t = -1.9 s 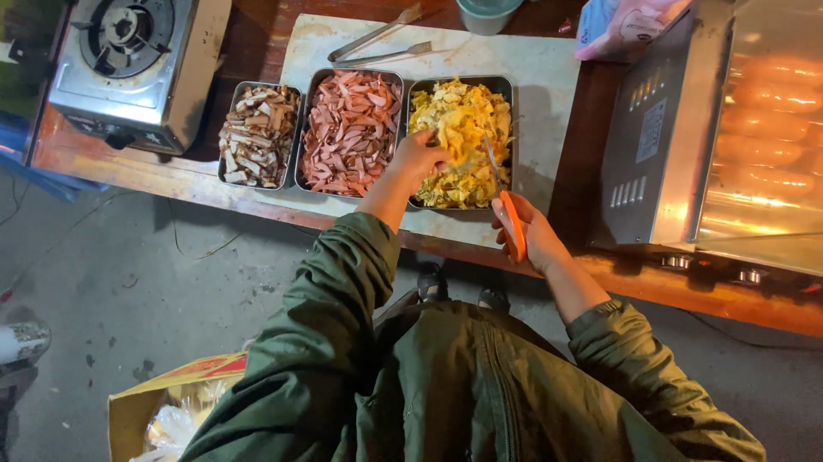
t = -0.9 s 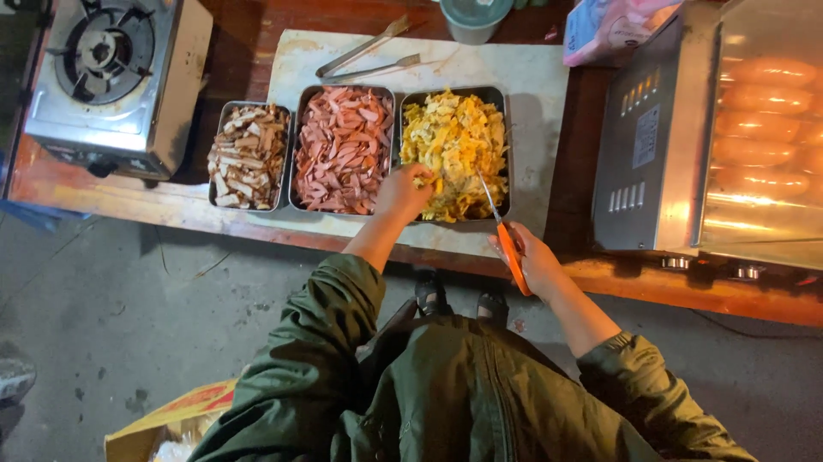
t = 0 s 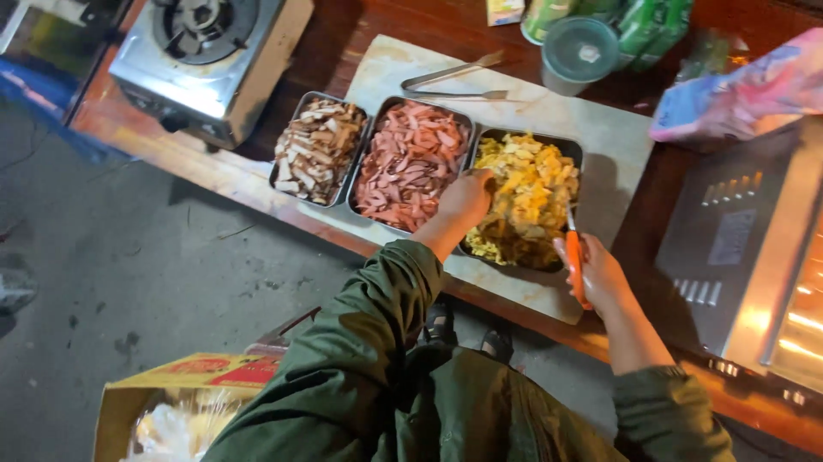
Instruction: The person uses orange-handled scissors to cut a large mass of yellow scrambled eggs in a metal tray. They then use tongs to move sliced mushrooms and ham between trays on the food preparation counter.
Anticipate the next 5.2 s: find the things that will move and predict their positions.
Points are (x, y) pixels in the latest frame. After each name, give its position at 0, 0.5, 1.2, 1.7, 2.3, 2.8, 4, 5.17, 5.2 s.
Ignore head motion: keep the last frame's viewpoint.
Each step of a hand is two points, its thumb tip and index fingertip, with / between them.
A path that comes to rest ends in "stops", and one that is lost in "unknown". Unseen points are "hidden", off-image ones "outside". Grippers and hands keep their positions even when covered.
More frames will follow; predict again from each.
orange-handled scissors: (574, 253) (589, 272) (586, 271) (574, 277) (572, 265) (567, 253) (489, 266) (571, 266) (571, 265)
metal tongs: (454, 83) (454, 83) (454, 83) (454, 83) (454, 83) (454, 83) (444, 82) (464, 97) (466, 97)
left hand: (477, 188)/(486, 172) (415, 181)/(421, 158) (473, 221)/(477, 202) (457, 232)/(463, 199) (459, 227)/(468, 205) (469, 198)/(475, 191) (365, 101)/(377, 97) (421, 100)/(421, 98) (419, 100)/(420, 99)
right hand: (556, 245)/(576, 239) (562, 268)/(570, 275) (571, 260)/(589, 257) (588, 258)/(565, 281) (574, 259)/(568, 264) (564, 246)/(576, 238) (447, 235)/(483, 251) (561, 257)/(585, 255) (560, 254)/(584, 252)

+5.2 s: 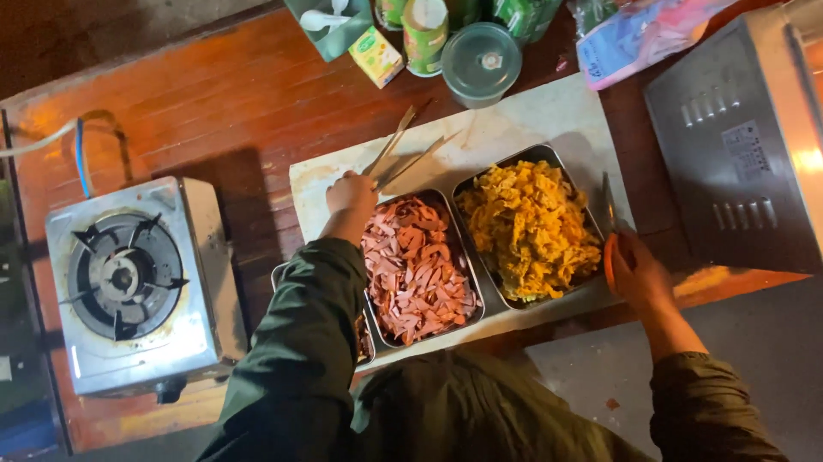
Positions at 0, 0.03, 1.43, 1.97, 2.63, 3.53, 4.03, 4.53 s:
metal tongs: (401, 151) (402, 150) (454, 221) (502, 248) (466, 251) (358, 297) (342, 291) (334, 295)
small metal tray of sliced mushrooms: (360, 336) (360, 336) (360, 336) (334, 300) (315, 289) (311, 288) (303, 291) (303, 293)
left hand: (375, 191)/(371, 187) (372, 192)/(370, 188) (335, 332)/(328, 297) (298, 339)/(292, 313) (277, 319)/(269, 299) (289, 333)/(266, 295) (275, 334)/(276, 301) (291, 312)/(288, 294)
right hand: (608, 249)/(624, 230) (606, 248)/(622, 229) (387, 286)/(404, 277) (493, 320)/(510, 305) (463, 318)/(476, 309) (338, 368)/(349, 333) (308, 368)/(317, 331) (303, 375)/(310, 339)

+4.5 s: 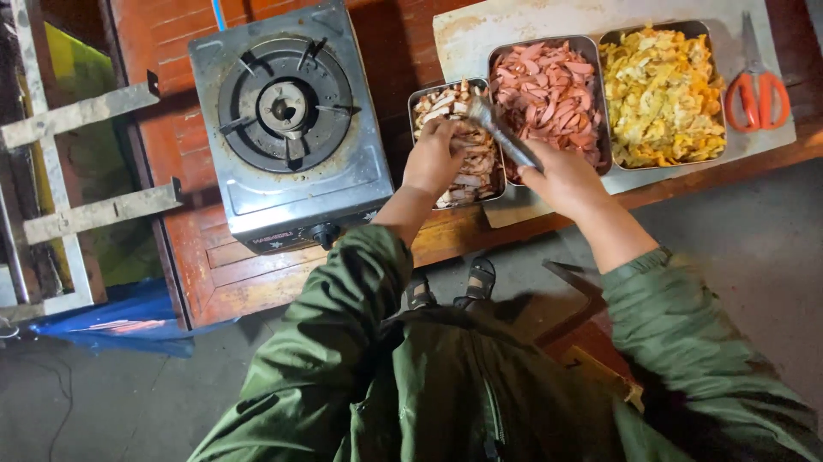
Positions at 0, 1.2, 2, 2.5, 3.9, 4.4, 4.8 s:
orange-handled scissors: (755, 83) (755, 83) (755, 83) (741, 101) (736, 78) stops
metal tongs: (502, 135) (525, 105) (760, 56) (779, 57) (762, 37) outside (592, 5)
left hand: (460, 150)/(459, 129) (448, 131)/(443, 123) (416, 133)/(409, 143) (415, 148)/(409, 158) (430, 176)/(420, 160) (428, 174)/(419, 149) (438, 174)/(415, 157)
right hand: (521, 174)/(518, 146) (559, 142)/(542, 115) (757, 111)/(791, 88) (774, 127)/(773, 111) (751, 105)/(761, 87) (776, 46)/(818, 11) (620, 65)/(620, 40)

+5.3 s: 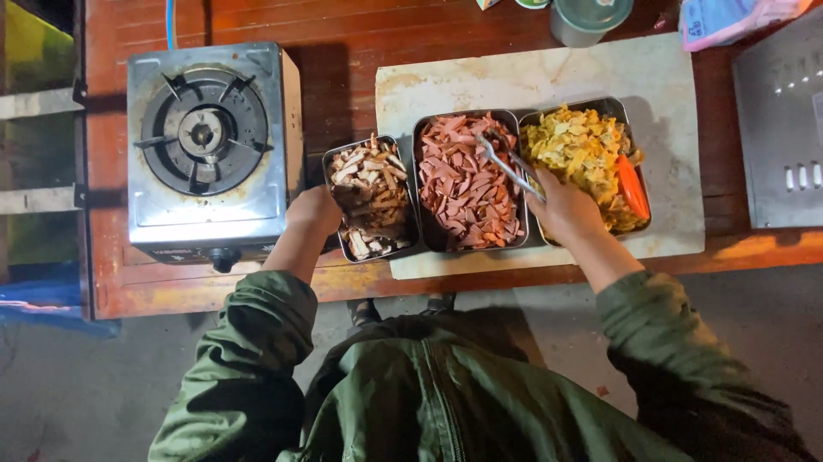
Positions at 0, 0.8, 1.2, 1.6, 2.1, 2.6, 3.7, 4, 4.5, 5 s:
orange-handled scissors: (630, 184) (630, 184) (630, 184) (630, 184) (630, 184) (630, 184) (656, 192) (694, 277) (630, 247) (633, 255)
metal tongs: (511, 164) (497, 209) (441, 235) (407, 243) (400, 217) (600, 212) (676, 155) (697, 246) (649, 214) (647, 207)
small metal tray of sliced mushrooms: (370, 199) (368, 195) (367, 193) (380, 184) (370, 191) (363, 199) (361, 192) stops
left hand: (332, 208)/(329, 201) (359, 209)/(365, 189) (345, 234)/(351, 214) (358, 249)/(336, 222) (336, 246)/(335, 240) (365, 232)/(367, 217) (450, 216)/(456, 206) (475, 216)/(479, 205) (455, 217)/(461, 210) (441, 216)/(445, 204)
right hand: (522, 198)/(534, 175) (513, 252)/(526, 232) (449, 287)/(463, 253) (413, 296)/(421, 259) (398, 263)/(402, 236) (590, 265)/(616, 242) (688, 225)/(696, 198) (722, 307)/(737, 281) (639, 266)/(674, 252) (660, 250)/(675, 231)

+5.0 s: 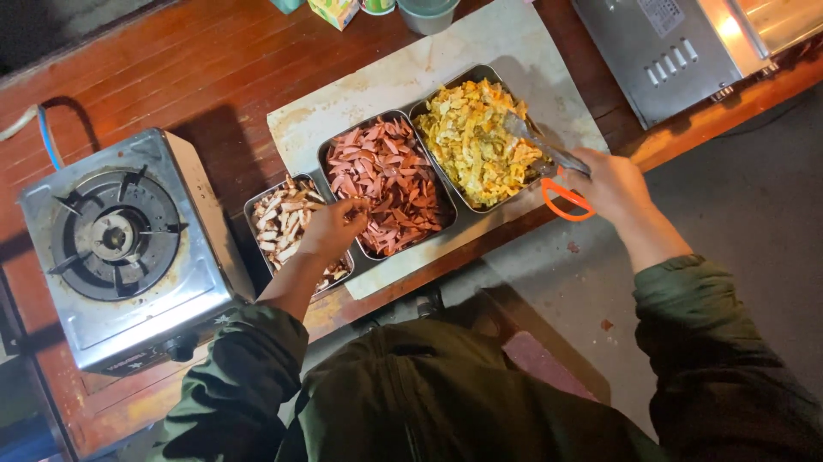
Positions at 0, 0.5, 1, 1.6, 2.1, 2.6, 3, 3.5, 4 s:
orange-handled scissors: (556, 191) (559, 191) (559, 191) (559, 191) (559, 191) (559, 191) (552, 196) (589, 214) (525, 209)
metal tongs: (544, 145) (552, 155) (533, 160) (539, 148) (484, 153) (431, 202) (406, 191) stops
left hand: (366, 222)/(367, 210) (369, 226)/(370, 214) (414, 205)/(410, 189) (429, 181)/(430, 162) (427, 187)/(431, 177) (455, 138)/(455, 128) (443, 165)/(446, 147) (427, 181)/(437, 169) (451, 156)/(458, 133)
right hand: (564, 177)/(571, 156) (581, 186)/(585, 161) (566, 187)/(559, 168) (564, 175)/(555, 161) (491, 195)/(507, 175) (442, 222)/(439, 180) (564, 204)/(567, 177) (596, 228)/(584, 222) (519, 194)/(510, 224)

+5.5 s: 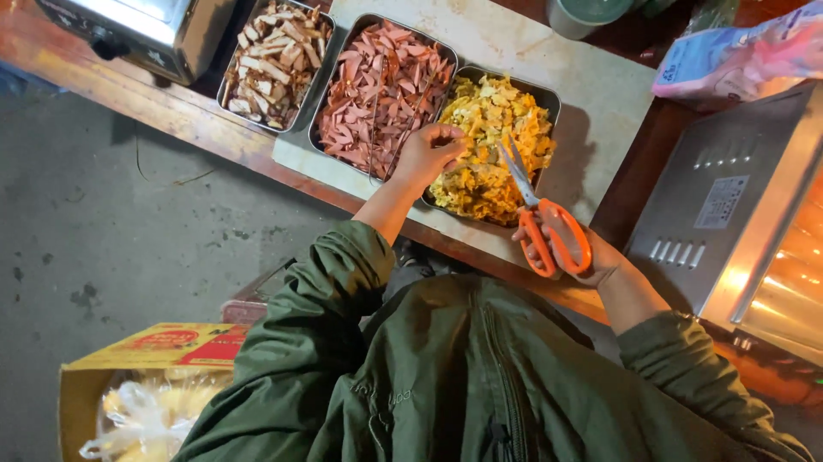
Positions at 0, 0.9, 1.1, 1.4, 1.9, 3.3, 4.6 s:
orange-handled scissors: (540, 218) (573, 226) (580, 231) (576, 231) (590, 244) (556, 199) (564, 215)
left hand: (462, 145)/(461, 137) (512, 141)/(518, 121) (513, 142)/(524, 124) (503, 165)/(508, 144) (513, 163)/(516, 138) (462, 127)/(468, 97) (500, 133)/(505, 103)
right hand: (539, 210)/(519, 220) (561, 211)/(549, 236) (566, 218)/(553, 235) (558, 225)/(553, 228) (575, 238)/(567, 240) (544, 197)/(545, 197) (548, 216)/(545, 222)

